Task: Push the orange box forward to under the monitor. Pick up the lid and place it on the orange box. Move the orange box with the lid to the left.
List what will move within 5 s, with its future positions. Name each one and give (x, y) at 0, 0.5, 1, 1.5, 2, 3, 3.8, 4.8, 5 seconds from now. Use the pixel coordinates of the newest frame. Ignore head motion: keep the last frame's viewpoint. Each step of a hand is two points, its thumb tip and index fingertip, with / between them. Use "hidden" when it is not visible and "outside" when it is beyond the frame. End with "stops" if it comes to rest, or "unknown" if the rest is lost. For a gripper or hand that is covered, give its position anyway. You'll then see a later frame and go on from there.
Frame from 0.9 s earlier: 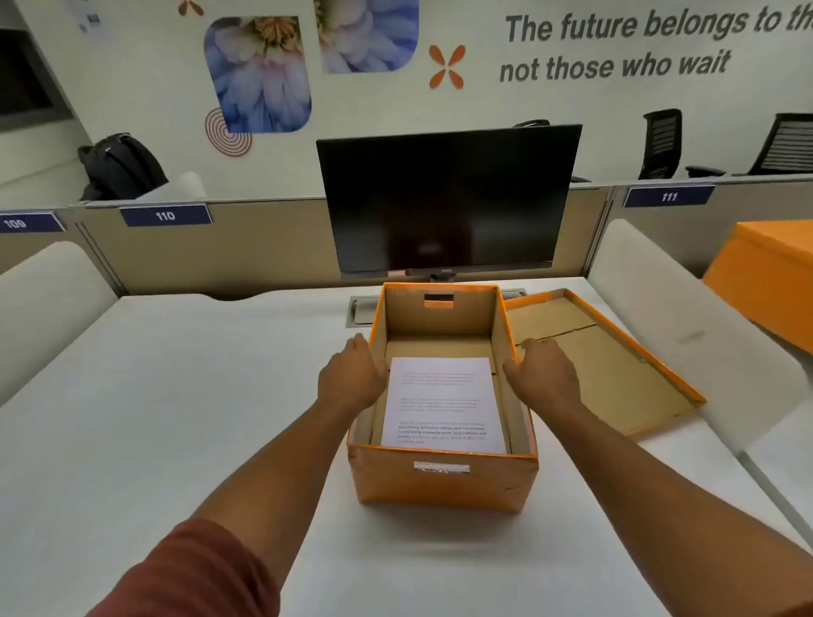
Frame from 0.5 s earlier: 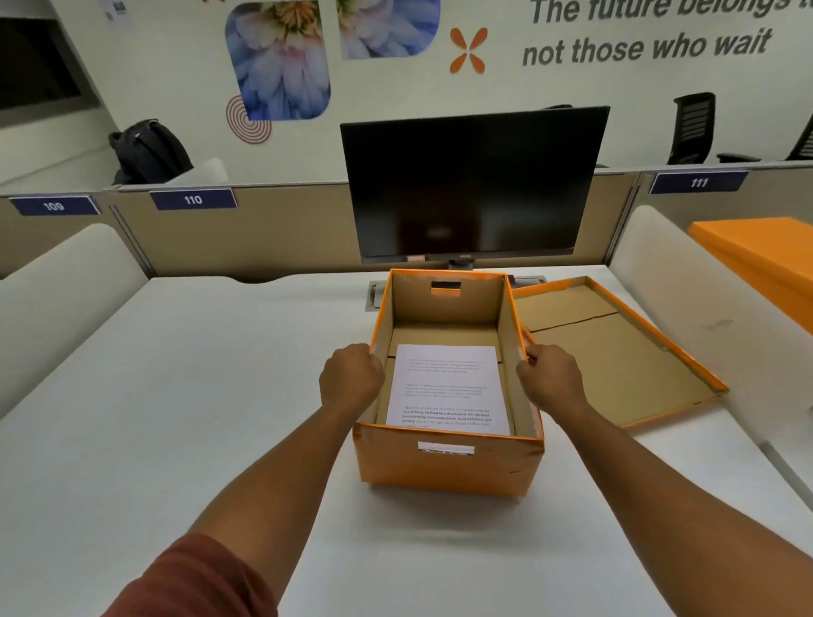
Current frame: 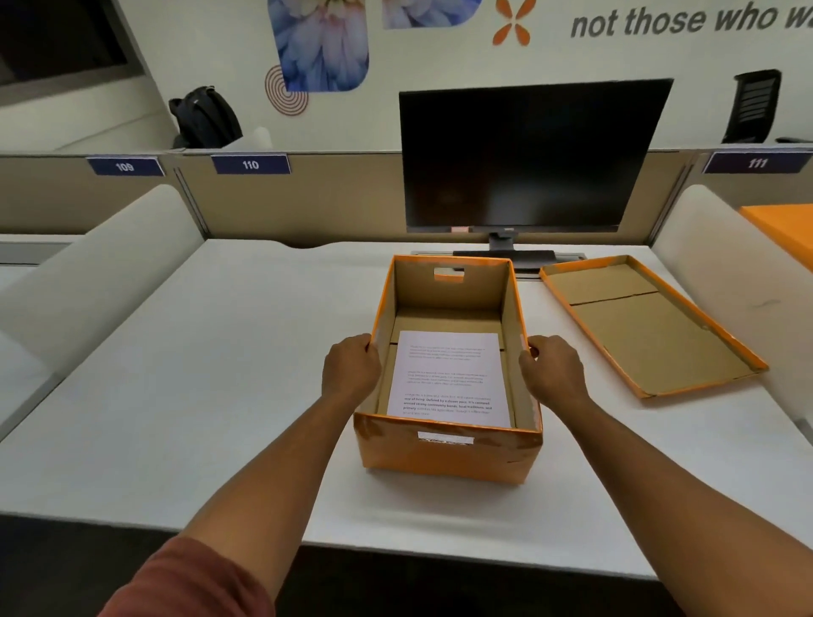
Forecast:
orange cardboard box: (450, 371) (446, 390) stops
orange box lid: (648, 324) (648, 324) (648, 324) (660, 323) (669, 299) (519, 153) (446, 318) (446, 341) (446, 343)
left hand: (370, 342)/(373, 360) (407, 334)/(401, 325) (627, 335)/(619, 317) (611, 354)/(600, 346) (602, 343)/(597, 335) (456, 279)/(465, 277) (352, 341)/(362, 367) (363, 368)/(364, 375) (361, 373)/(364, 384)
right hand: (528, 352)/(528, 366) (561, 359)/(560, 360) (643, 376)/(647, 364) (639, 390)/(644, 390) (672, 349)/(670, 349) (712, 258)/(689, 245) (542, 386)/(525, 382) (528, 412)/(526, 410) (526, 418)/(529, 417)

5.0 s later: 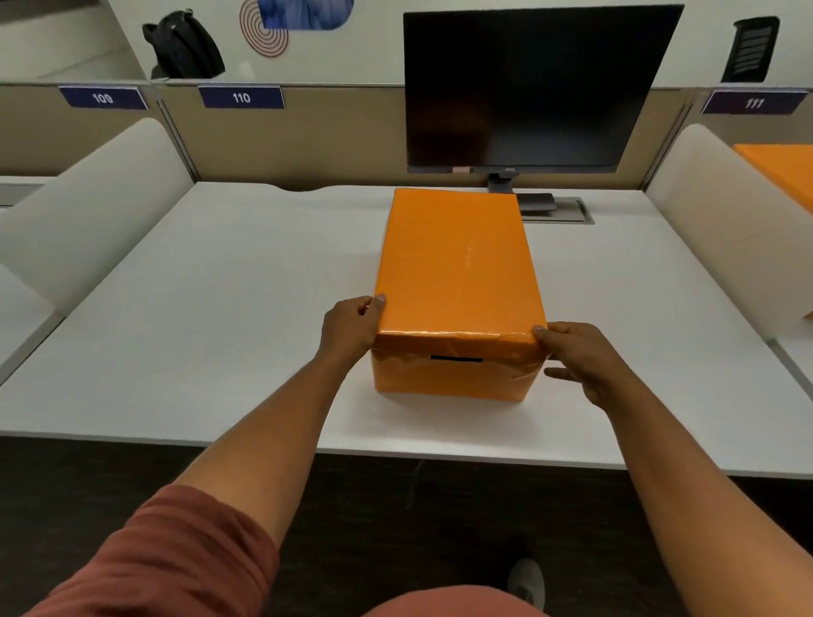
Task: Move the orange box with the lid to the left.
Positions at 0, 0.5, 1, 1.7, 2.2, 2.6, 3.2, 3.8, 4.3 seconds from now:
orange cardboard box: (455, 333) (455, 333) (455, 333) (455, 333) (455, 333) (456, 324) (402, 278) (249, 259) (156, 244)
orange box lid: (459, 263) (459, 264) (456, 275) (454, 287) (457, 273) (458, 266) (399, 222) (242, 206) (153, 194)
left hand: (379, 290)/(379, 305) (396, 275)/(368, 258) (420, 217)/(405, 205) (415, 222)/(405, 208) (394, 242)/(370, 245) (397, 273)/(385, 302) (333, 228)/(323, 247) (161, 219)/(168, 242) (71, 202)/(81, 225)
right hand: (535, 327)/(535, 330) (536, 289)/(558, 278) (487, 228)/(502, 206) (489, 222)/(490, 218) (530, 243)/(538, 235) (523, 283)/(523, 294) (462, 230)/(463, 238) (295, 208)/(304, 218) (199, 201)/(216, 211)

